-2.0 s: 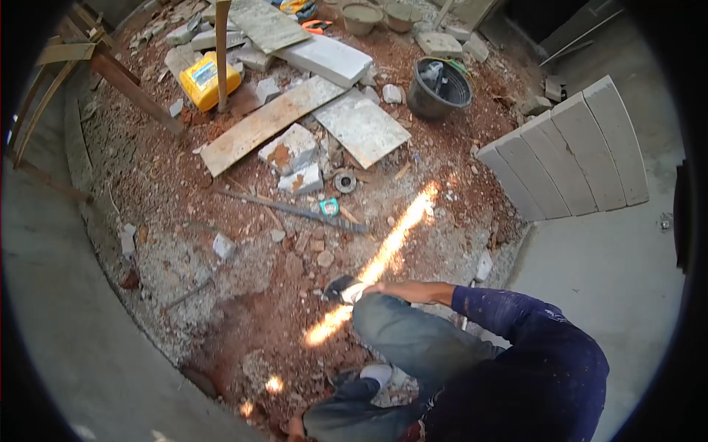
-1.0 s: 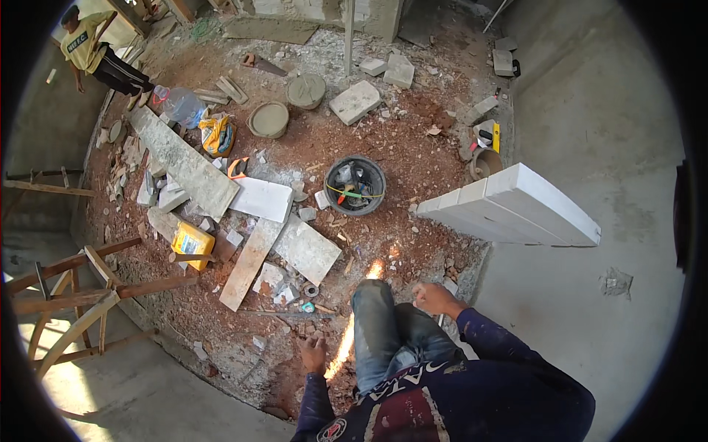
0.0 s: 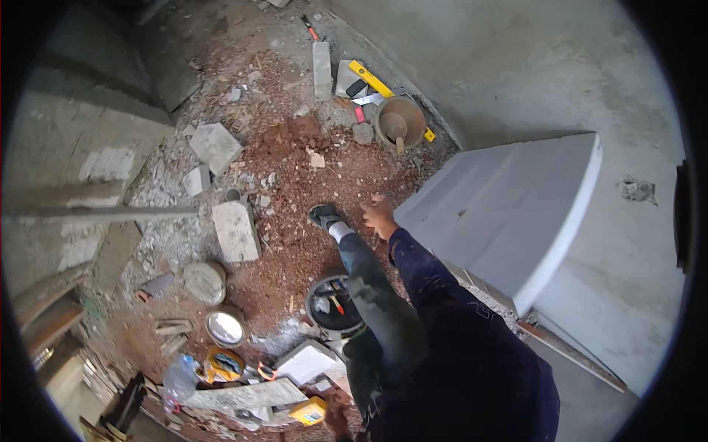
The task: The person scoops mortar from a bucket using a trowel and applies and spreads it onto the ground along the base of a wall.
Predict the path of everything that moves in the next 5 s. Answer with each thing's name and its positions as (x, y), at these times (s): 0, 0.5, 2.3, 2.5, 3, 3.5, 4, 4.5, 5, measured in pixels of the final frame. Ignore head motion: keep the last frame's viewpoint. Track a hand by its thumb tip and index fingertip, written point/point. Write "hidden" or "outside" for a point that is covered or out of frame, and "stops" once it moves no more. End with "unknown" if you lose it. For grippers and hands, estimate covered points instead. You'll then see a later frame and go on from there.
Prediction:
steel trowel with wooden handle: (396, 130) (394, 123) hidden (286, 197) (170, 288) (167, 280) (185, 376) outside (375, 433)
bucket of mortar: (205, 283) (205, 283) (205, 283) (205, 283) (205, 283) (209, 279) (223, 357) (339, 427) (398, 404)
left hand: (340, 405)/(338, 401) (297, 360)/(298, 355) (338, 357)/(342, 353) (336, 373)/(336, 368) (323, 368)/(324, 366) (370, 374)/(373, 369) (466, 345)/(467, 346) (513, 332)/(513, 328) (586, 331)/(586, 319)
right hand: (363, 204)/(373, 199) (396, 133)/(399, 140) (322, 228)/(325, 232) (312, 226)/(319, 214) (200, 299)/(200, 292) (192, 288)/(193, 276) (187, 386)/(187, 377) outside (384, 424)/(387, 421)

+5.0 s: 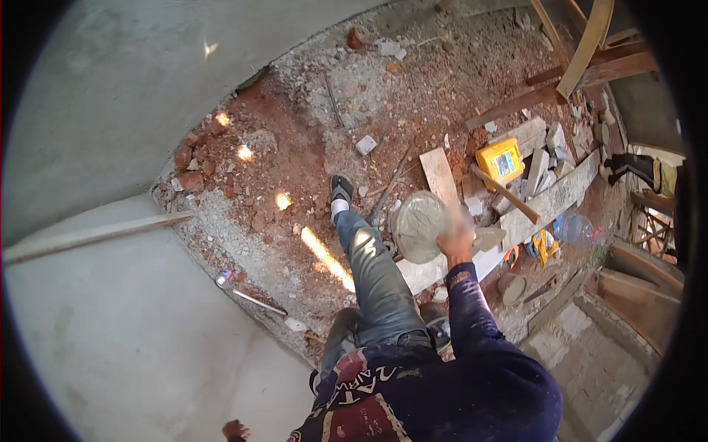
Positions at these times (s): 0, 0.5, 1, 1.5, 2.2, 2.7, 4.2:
steel trowel with wooden handle: (482, 238) (454, 164) (438, 160) (431, 166) (389, 144) (414, 189) (402, 172)
bucket of mortar: (421, 227) (405, 150) (394, 149) stops
small white block chunk: (366, 145) (366, 145) (366, 145) (366, 145) (366, 145) (360, 151) (352, 128)
left hand: (234, 423)/(236, 420) (197, 355)/(204, 360) (250, 216)/(246, 217) (275, 167)/(276, 162) (336, 151)/(339, 144) (357, 157)/(369, 141) (269, 153)/(268, 149)
right hand: (460, 227)/(453, 230) (426, 154)/(426, 160) (415, 148)/(414, 153) (402, 178)/(415, 187) (394, 165)/(401, 158) (396, 204)/(398, 207) (394, 187)/(402, 191)

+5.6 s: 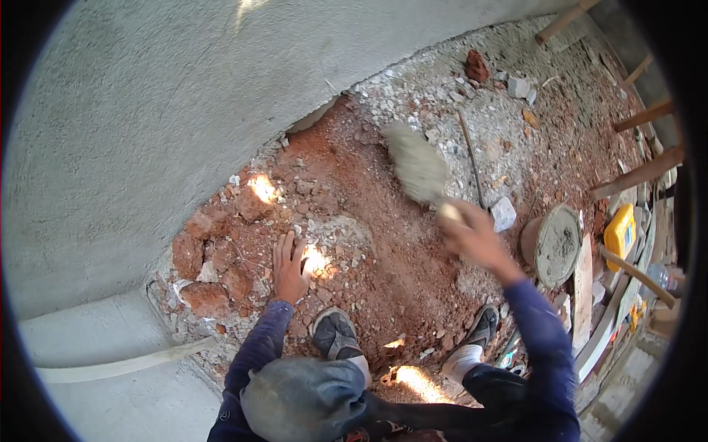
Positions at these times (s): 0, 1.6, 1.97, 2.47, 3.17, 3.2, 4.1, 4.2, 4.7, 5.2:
steel trowel with wooden handle: (421, 171) (583, 264) (555, 265) (550, 266) (565, 269) (568, 269) (343, 150) (336, 171) (333, 151) (327, 146)
left hand: (306, 268)/(303, 241) (285, 272)/(278, 260) (284, 292)/(282, 290) (293, 304)/(292, 302) (213, 190)/(199, 180) (198, 167)/(179, 147) (145, 100)/(111, 80) stops
right hand: (445, 222)/(441, 211) (581, 296)/(582, 298) (555, 278)/(549, 291) (549, 277)/(540, 285) (564, 300)/(558, 305) (567, 301)/(562, 305) (365, 156)/(365, 169) (359, 178)/(360, 191) (339, 166)/(350, 167) (338, 165)/(348, 162)

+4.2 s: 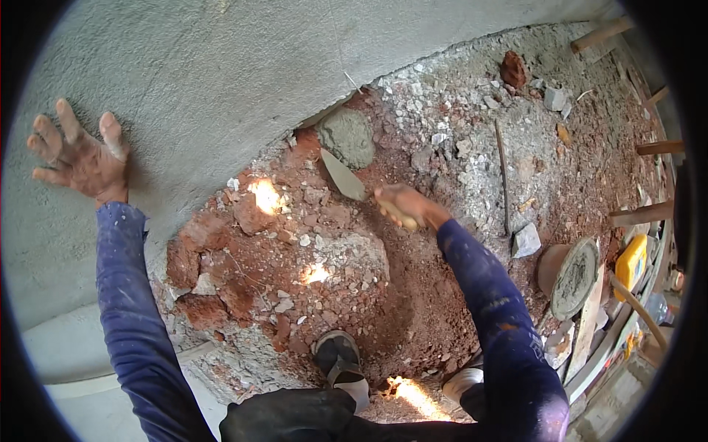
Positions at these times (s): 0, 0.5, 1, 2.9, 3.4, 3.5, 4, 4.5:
steel trowel with wooden handle: (351, 180) (347, 152) (341, 147) (566, 297) (576, 292) (577, 291) (560, 295) (404, 194)
right hand: (377, 190)/(377, 205) (354, 170)/(365, 170) (353, 171)/(364, 167) (565, 301)/(562, 313) (567, 317)/(560, 324) (569, 318)/(562, 325) (564, 334)/(561, 338) (411, 230)/(421, 222)

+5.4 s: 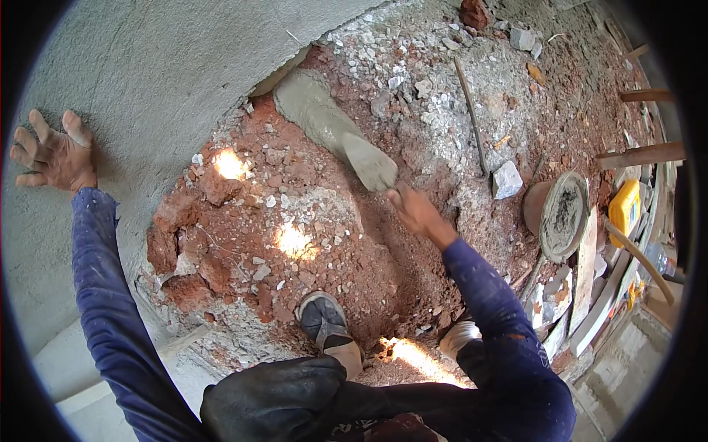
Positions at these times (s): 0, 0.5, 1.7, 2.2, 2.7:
steel trowel with wooden handle: (373, 167) (371, 171) (593, 243) (553, 225) (569, 229)
right hand: (391, 192)/(400, 194) (384, 189)/(393, 189) (596, 275)/(598, 279) (553, 235)/(552, 251) (570, 256)/(562, 262)

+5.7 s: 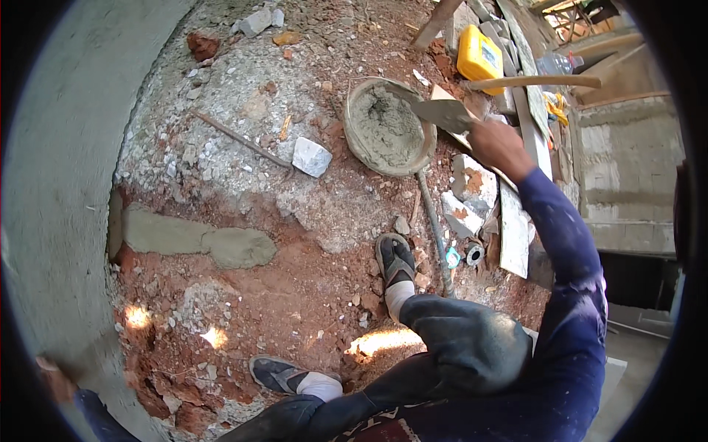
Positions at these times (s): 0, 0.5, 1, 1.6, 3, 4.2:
steel trowel with wooden handle: (445, 115) (391, 149) (413, 133) (227, 223) (139, 219) (408, 93)
right hand: (468, 139)/(474, 141) (397, 156)/(405, 169) (433, 162)/(433, 160) (266, 227)/(275, 235) (176, 246)/(182, 234) (430, 122)/(436, 115)

